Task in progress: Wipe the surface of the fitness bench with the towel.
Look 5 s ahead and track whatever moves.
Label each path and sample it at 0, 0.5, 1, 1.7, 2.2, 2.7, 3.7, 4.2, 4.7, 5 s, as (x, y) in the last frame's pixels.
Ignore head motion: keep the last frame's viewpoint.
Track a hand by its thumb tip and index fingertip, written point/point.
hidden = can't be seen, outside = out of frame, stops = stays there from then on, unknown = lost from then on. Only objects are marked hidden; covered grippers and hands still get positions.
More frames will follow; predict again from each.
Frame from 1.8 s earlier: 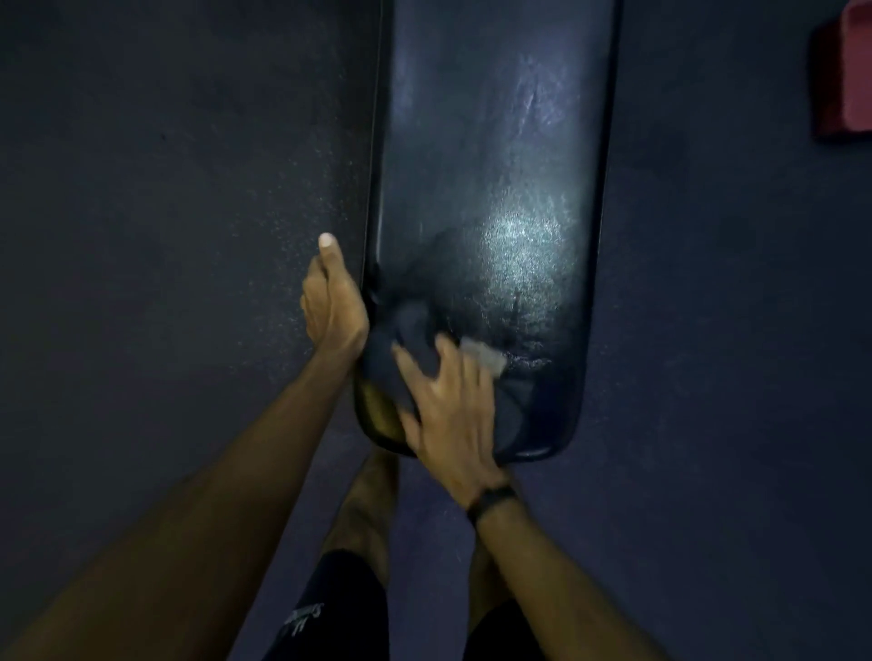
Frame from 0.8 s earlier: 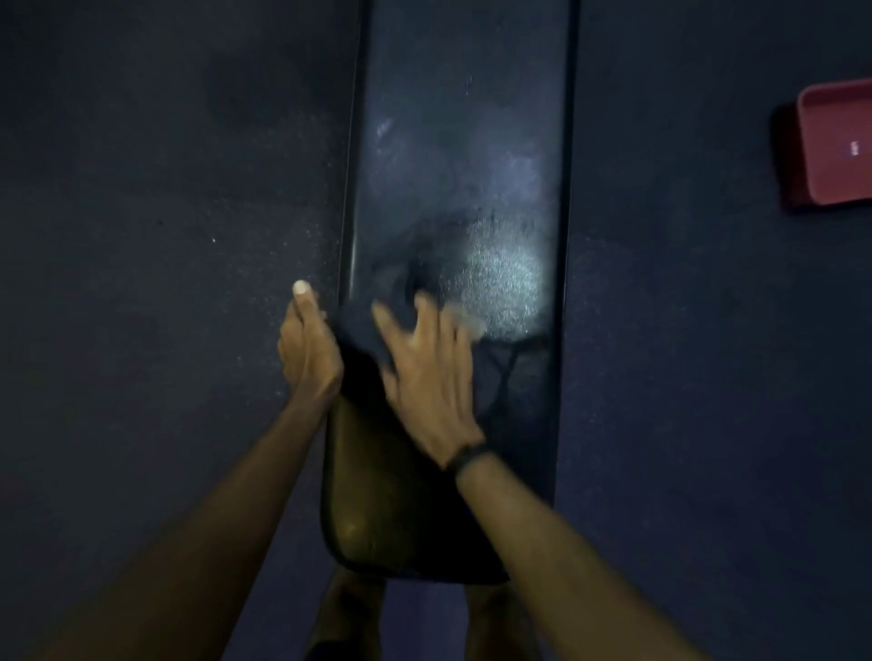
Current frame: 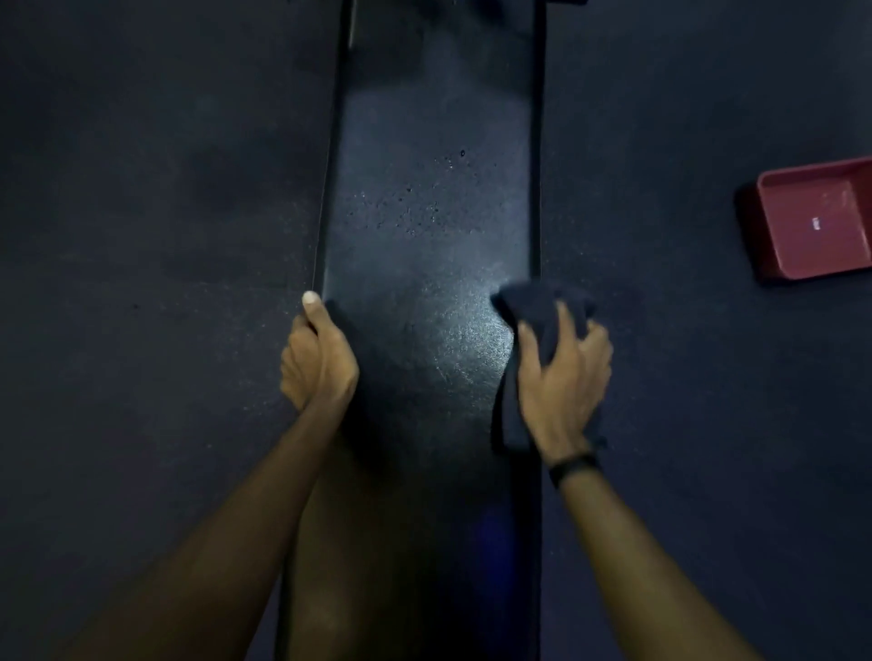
dark grey towel: (548, 357) (539, 459) (537, 339) (535, 353) (535, 223) (534, 225) (468, 310) (379, 257) (398, 222) (485, 228)
left hand: (301, 297)/(313, 313) (313, 294)/(319, 325) (319, 294)/(324, 320) (314, 295)/(323, 323) (316, 294)/(320, 321) (316, 296)/(325, 324) stops
right hand: (526, 326)/(558, 300) (520, 440)/(555, 399) (523, 324)/(558, 286) (518, 340)/(552, 311) (523, 206)/(555, 178) (522, 209)/(556, 182) (436, 324)/(434, 271) (344, 274)/(339, 227) (363, 229)/(367, 186) (458, 220)/(471, 185)

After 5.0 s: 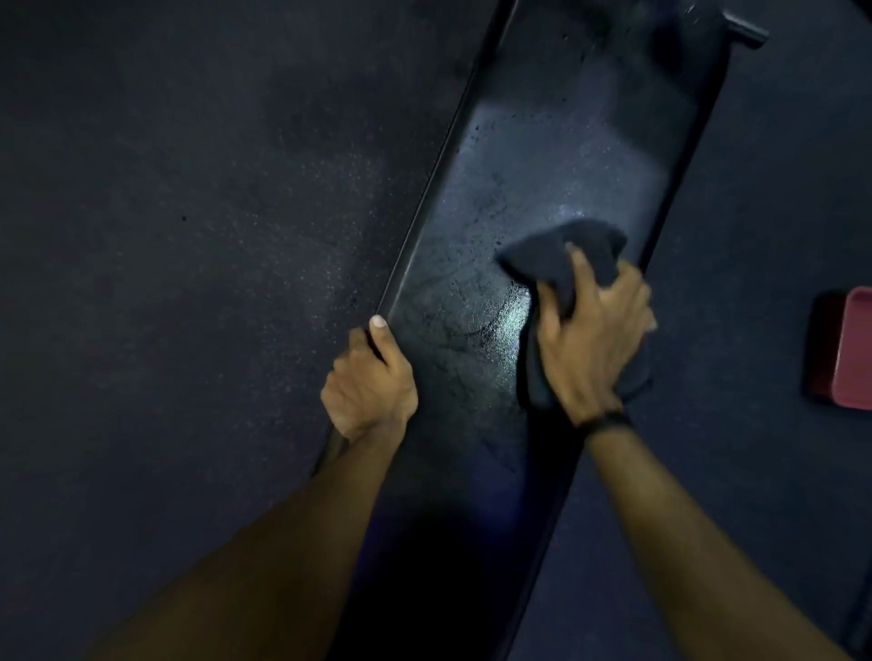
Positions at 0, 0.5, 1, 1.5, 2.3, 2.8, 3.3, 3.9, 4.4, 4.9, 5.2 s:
dark grey towel: (575, 300) (427, 234) (350, 484) (321, 588) (385, 590) (502, 527) (476, 578) (549, 483) (607, 355) (661, 200) (620, 350)
left hand: (373, 317)/(369, 336) (361, 315)/(370, 327) (234, 495)/(227, 480) (210, 534)/(214, 522) (255, 585)/(263, 562) (254, 582)/(263, 538) (307, 478)/(299, 439) (397, 295)/(372, 308) (396, 288)/(378, 313) (401, 285)/(386, 314) (392, 292)/(381, 316)
right hand: (550, 282)/(577, 248) (363, 242)/(397, 220) (267, 508)/(305, 476) (231, 625)/(257, 583) (339, 577)/(369, 535) (479, 500)/(523, 474) (455, 571)/(477, 532) (524, 495)/(529, 443) (577, 351)/(607, 308) (650, 175)/(688, 148) (594, 334)/(636, 293)

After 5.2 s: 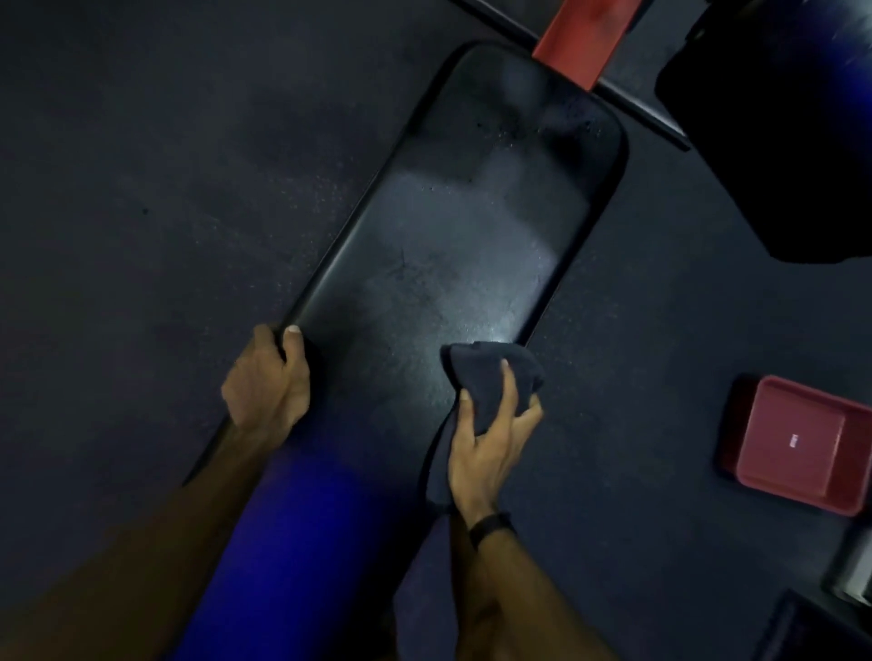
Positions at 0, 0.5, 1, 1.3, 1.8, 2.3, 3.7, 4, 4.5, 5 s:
dark grey towel: (484, 406) (570, 203) (597, 102) (478, 219) (521, 123) (620, 155) (454, 104) (494, 98) (487, 143) (496, 199)
left hand: (286, 323)/(279, 341) (344, 189)/(329, 246) (345, 188)/(352, 241) (345, 185)/(348, 243) (341, 189)/(349, 249) (342, 188)/(345, 247) (341, 193)/(350, 252) (329, 205)/(338, 252) stops
right hand: (464, 388)/(506, 357) (538, 176)/(573, 155) (570, 60)/(598, 43) (448, 243)/(456, 182) (483, 112)/(504, 80) (641, 121)/(644, 141) (380, 116)/(398, 111) (439, 96)/(452, 66) (442, 133)/(461, 94) (454, 187)/(484, 142)

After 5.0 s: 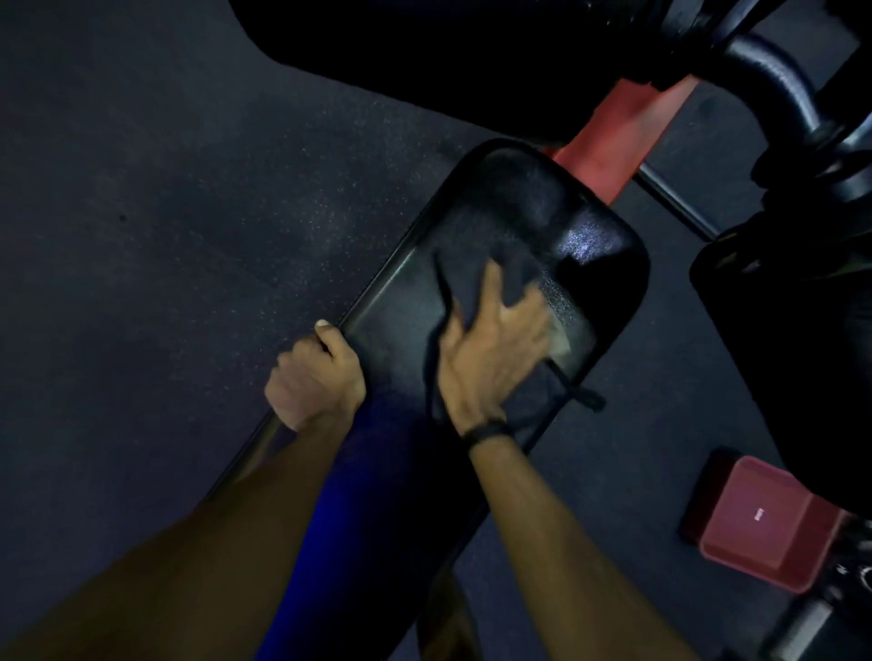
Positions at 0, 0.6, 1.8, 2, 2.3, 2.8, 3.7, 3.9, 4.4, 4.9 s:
dark grey towel: (497, 334) (471, 352) (513, 222) (481, 345) (568, 221) (589, 249) (445, 339) (501, 229) (469, 230) (329, 476)
left hand: (316, 320)/(321, 357) (317, 321)/(323, 358) (316, 319)/(326, 357) (319, 319)/(326, 353) (316, 319)/(326, 356) (318, 319)/(319, 354) (320, 319)/(320, 352) (323, 315)/(325, 355) (315, 304)/(324, 332) (161, 450)/(208, 438)
right hand: (454, 313)/(492, 269) (454, 310)/(476, 288) (482, 188)/(513, 158) (442, 341)/(467, 284) (543, 186)/(579, 157) (564, 219)/(603, 191) (401, 333)/(418, 282) (460, 211)/(483, 171) (415, 222)/(439, 186) (285, 494)/(272, 442)

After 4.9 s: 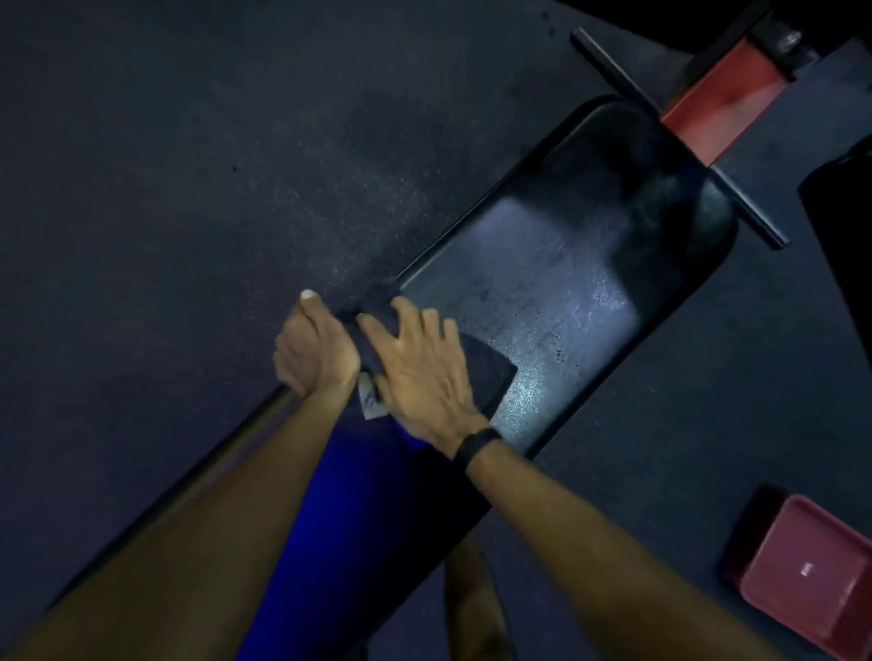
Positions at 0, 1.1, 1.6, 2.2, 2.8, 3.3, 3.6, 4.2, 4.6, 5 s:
dark grey towel: (422, 361) (556, 356) (653, 284) (668, 277) (679, 281) (601, 301) (614, 175) (630, 178) (577, 365) (456, 322)
left hand: (298, 289)/(321, 309) (356, 295)/(356, 332) (369, 297)/(355, 303) (371, 296)/(360, 304) (442, 216)/(418, 268) (438, 215)/(428, 272) (440, 214)/(431, 272) (440, 210)/(438, 264) (443, 221)/(432, 252) (324, 323)/(319, 363)
right hand: (381, 368)/(377, 319) (529, 337)/(571, 306) (644, 246)/(684, 232) (666, 243)/(709, 234) (684, 244)/(725, 237) (563, 299)/(592, 248) (591, 140)/(619, 120) (600, 147)/(631, 121) (545, 357)/(563, 305) (427, 305)/(437, 259)

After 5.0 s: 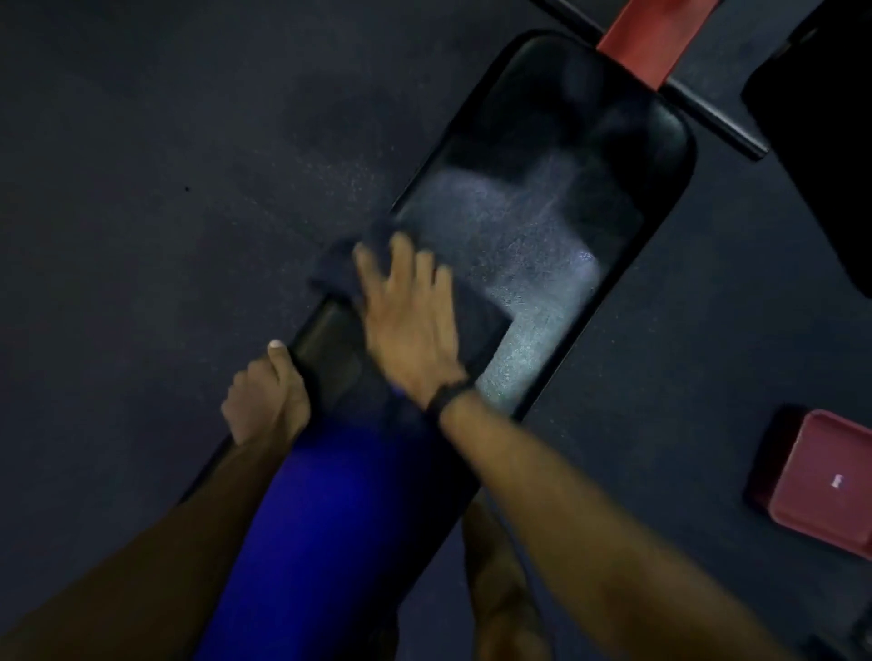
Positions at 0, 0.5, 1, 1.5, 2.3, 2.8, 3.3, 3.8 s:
dark grey towel: (409, 311) (407, 276) (428, 284) (383, 389) (549, 316) (534, 297) (484, 448) (454, 446)
right hand: (375, 300)/(374, 250) (371, 263)/(380, 211) (381, 278)/(405, 218) (342, 399)/(341, 336) (529, 288)/(561, 253) (512, 262)/(547, 232) (486, 421)/(531, 406) (431, 414)/(473, 382)

